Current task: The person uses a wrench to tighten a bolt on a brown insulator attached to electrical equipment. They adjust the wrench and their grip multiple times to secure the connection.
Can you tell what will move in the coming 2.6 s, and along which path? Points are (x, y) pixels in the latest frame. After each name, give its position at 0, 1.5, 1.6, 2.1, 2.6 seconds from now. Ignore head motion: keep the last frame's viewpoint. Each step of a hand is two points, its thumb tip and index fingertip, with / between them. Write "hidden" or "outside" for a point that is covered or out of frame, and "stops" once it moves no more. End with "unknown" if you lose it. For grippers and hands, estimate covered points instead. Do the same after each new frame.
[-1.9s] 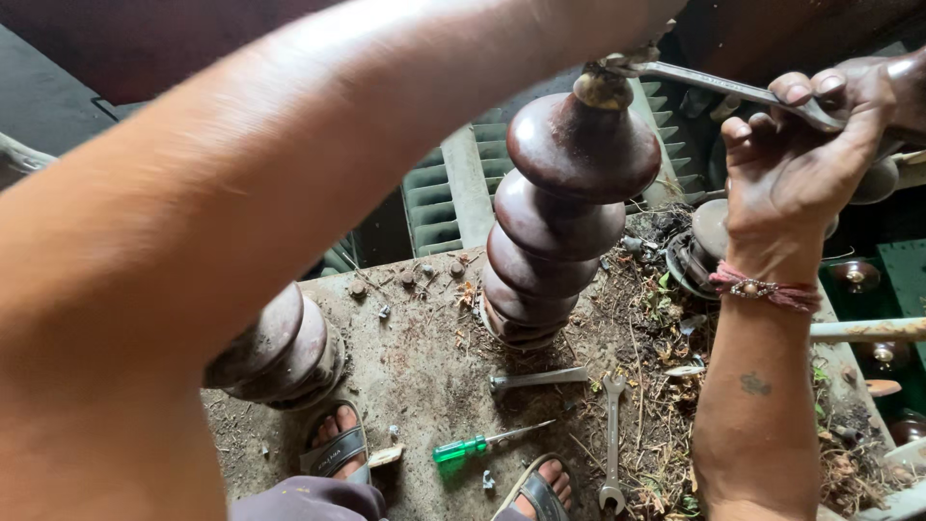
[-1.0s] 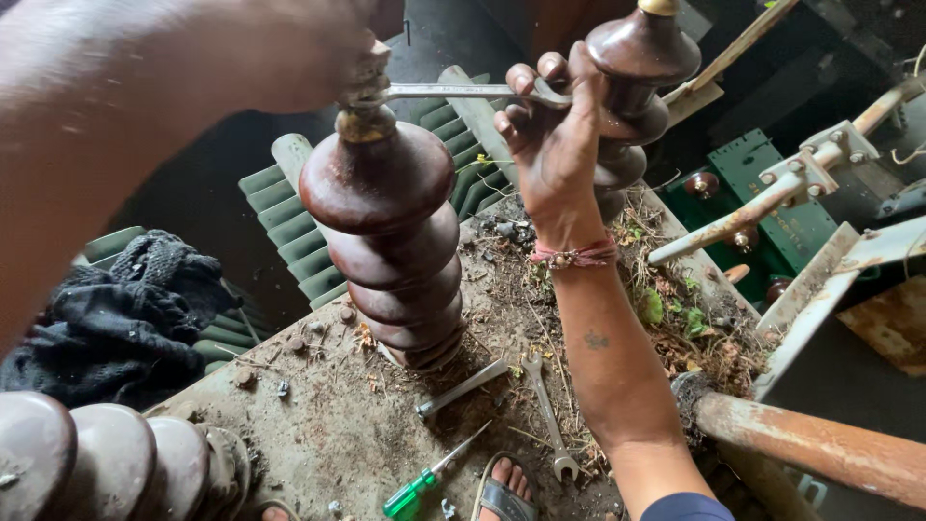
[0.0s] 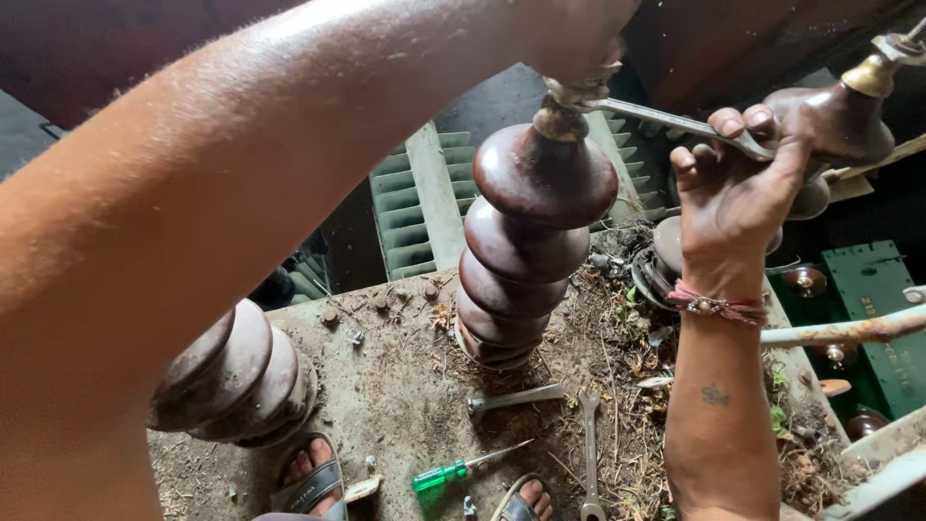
metal terminal clamp: (586, 80) (597, 74) (598, 73) (594, 60) (600, 62)
left hand: (634, 51)/(602, 58) (630, 25)/(594, 39) (623, 43)/(581, 57) (583, 97)/(626, 13) (597, 98)/(623, 40)

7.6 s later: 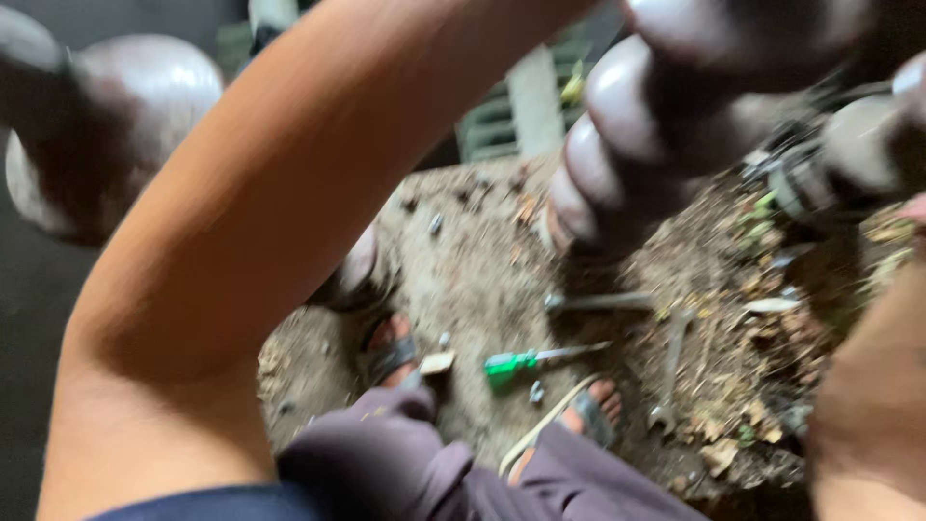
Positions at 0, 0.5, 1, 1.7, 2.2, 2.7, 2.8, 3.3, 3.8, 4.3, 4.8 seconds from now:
double open-end steel wrench: (673, 362) (673, 362) (673, 362) (673, 362) (673, 362) (677, 348) (678, 346) (836, 357) outside hidden outside

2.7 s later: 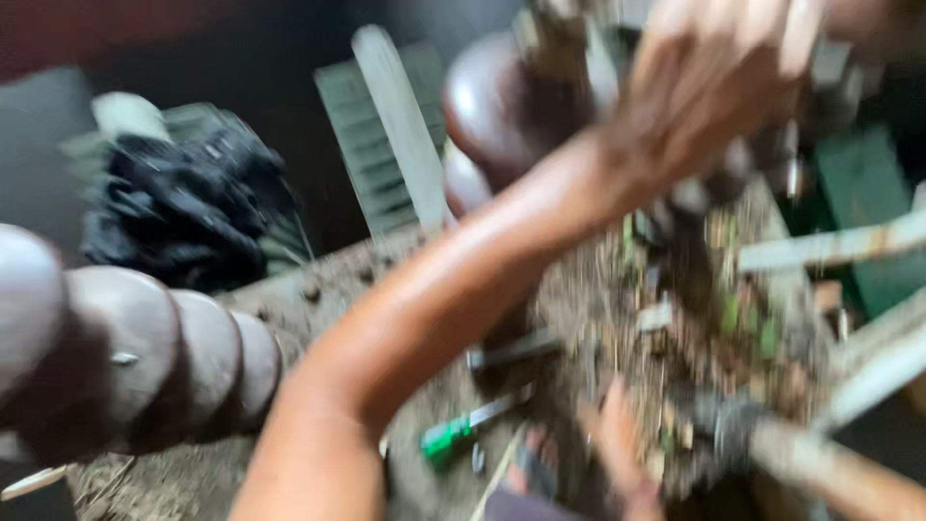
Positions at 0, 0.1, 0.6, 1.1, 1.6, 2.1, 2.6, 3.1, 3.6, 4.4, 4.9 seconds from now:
steel open-end wrench: (651, 26) (646, 26) (678, 26) (703, 17) (713, 21) (717, 23) (698, 26) (690, 30) (680, 39) (694, 49) (694, 43)
double open-end steel wrench: (590, 376) (589, 373) (705, 356) outside outside outside outside outside outside outside (709, 32)
left hand: (791, 47)/(760, 22) (798, 55)/(755, 31) (796, 39)/(766, 59) (812, 26)/(795, 42) (809, 30)/(788, 57) (801, 39)/(787, 59) (788, 39)/(772, 56) (786, 44)/(766, 67) (788, 52)/(759, 72) (777, 67)/(756, 86) (789, 58)/(772, 75)
right hand: (571, 358)/(576, 378) (557, 379)/(564, 400) (659, 344)/(664, 369) outside outside outside outside outside outside outside (905, 13)/(847, 87)

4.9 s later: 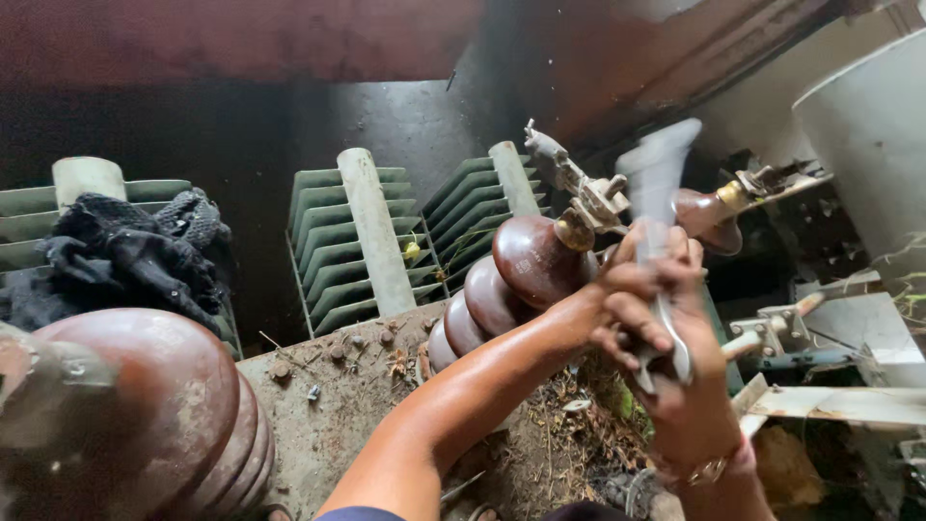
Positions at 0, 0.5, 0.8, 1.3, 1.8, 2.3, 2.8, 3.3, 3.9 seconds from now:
steel open-end wrench: (622, 230) (622, 230) (617, 228) (616, 223) (631, 225) (646, 227) stops
double open-end steel wrench: (655, 253) (783, 327) (591, 431) (736, 378) (641, 230) (610, 149) (705, 100) (685, 100) (597, 135)
right hand: (742, 275)/(724, 303) (759, 359)/(739, 392) (576, 432)/(571, 453) (756, 396)/(715, 413) (668, 141)/(733, 142) (671, 116)/(742, 116) (706, 75)/(774, 82) (708, 80)/(770, 94) (691, 85)/(745, 109)

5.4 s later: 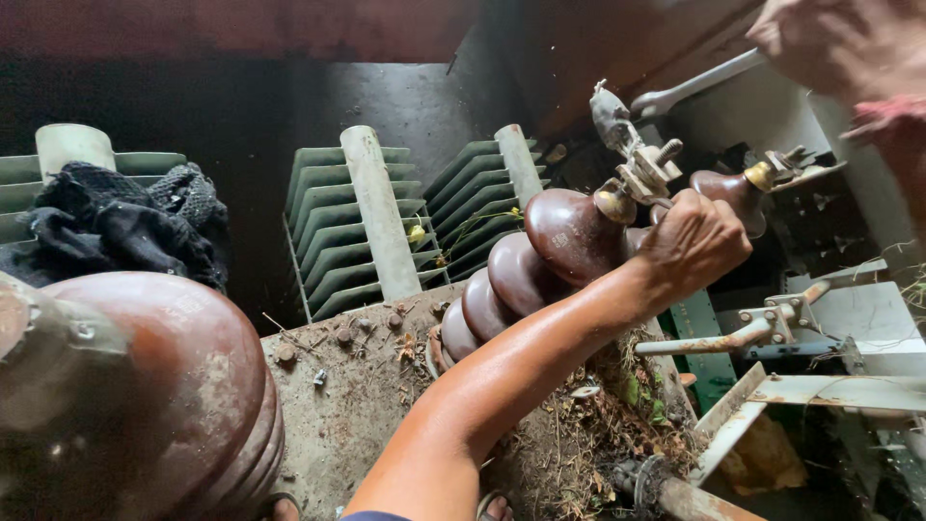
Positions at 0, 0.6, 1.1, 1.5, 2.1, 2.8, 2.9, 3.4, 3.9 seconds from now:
steel open-end wrench: (666, 204) (664, 203) (664, 203) (663, 204) (656, 203) (627, 192) (632, 193) (650, 205) (654, 207)
double open-end steel wrench: (709, 78) (598, 109) (629, 84) (628, 98) (624, 404) (596, 454) stops
left hand: (702, 225)/(694, 236) (699, 224)/(688, 238) (706, 228)/(695, 237) (699, 223)/(690, 236) (705, 228)/(694, 238) (680, 225)/(689, 210) (687, 237)/(703, 213) (636, 190)/(643, 102) (624, 182)/(654, 137)
right hand: (736, 39)/(798, 62) (704, 69)/(765, 77) (702, 68)/(762, 70) (696, 79)/(758, 72) (635, 396)/(609, 435) (726, 202)/(694, 241) (695, 194)/(682, 240) (689, 200)/(674, 242) (693, 202)/(681, 243)

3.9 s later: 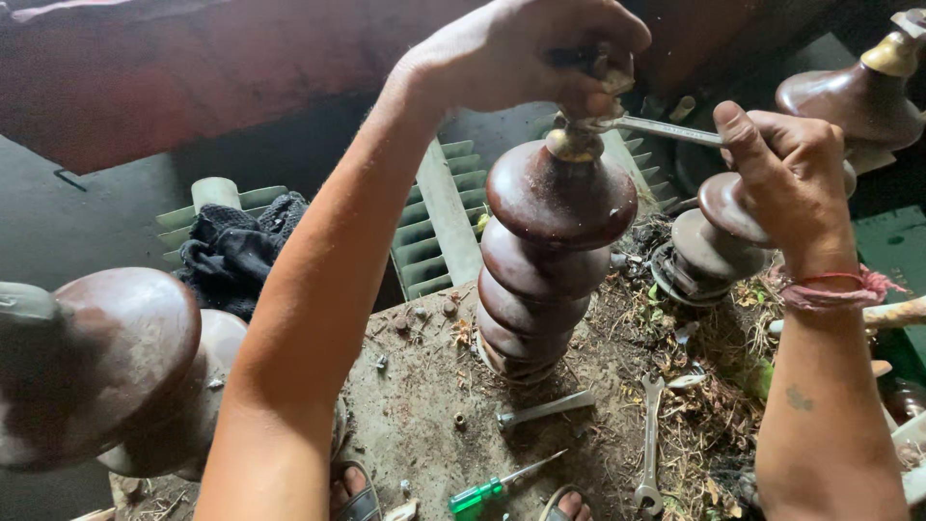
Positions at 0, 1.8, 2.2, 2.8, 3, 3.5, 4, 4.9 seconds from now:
metal terminal clamp: (608, 75) (590, 82) (593, 77) (600, 67) (598, 77) (612, 76) (604, 78) hidden
left hand: (603, 110)/(636, 44) (577, 7)/(532, 40) unknown

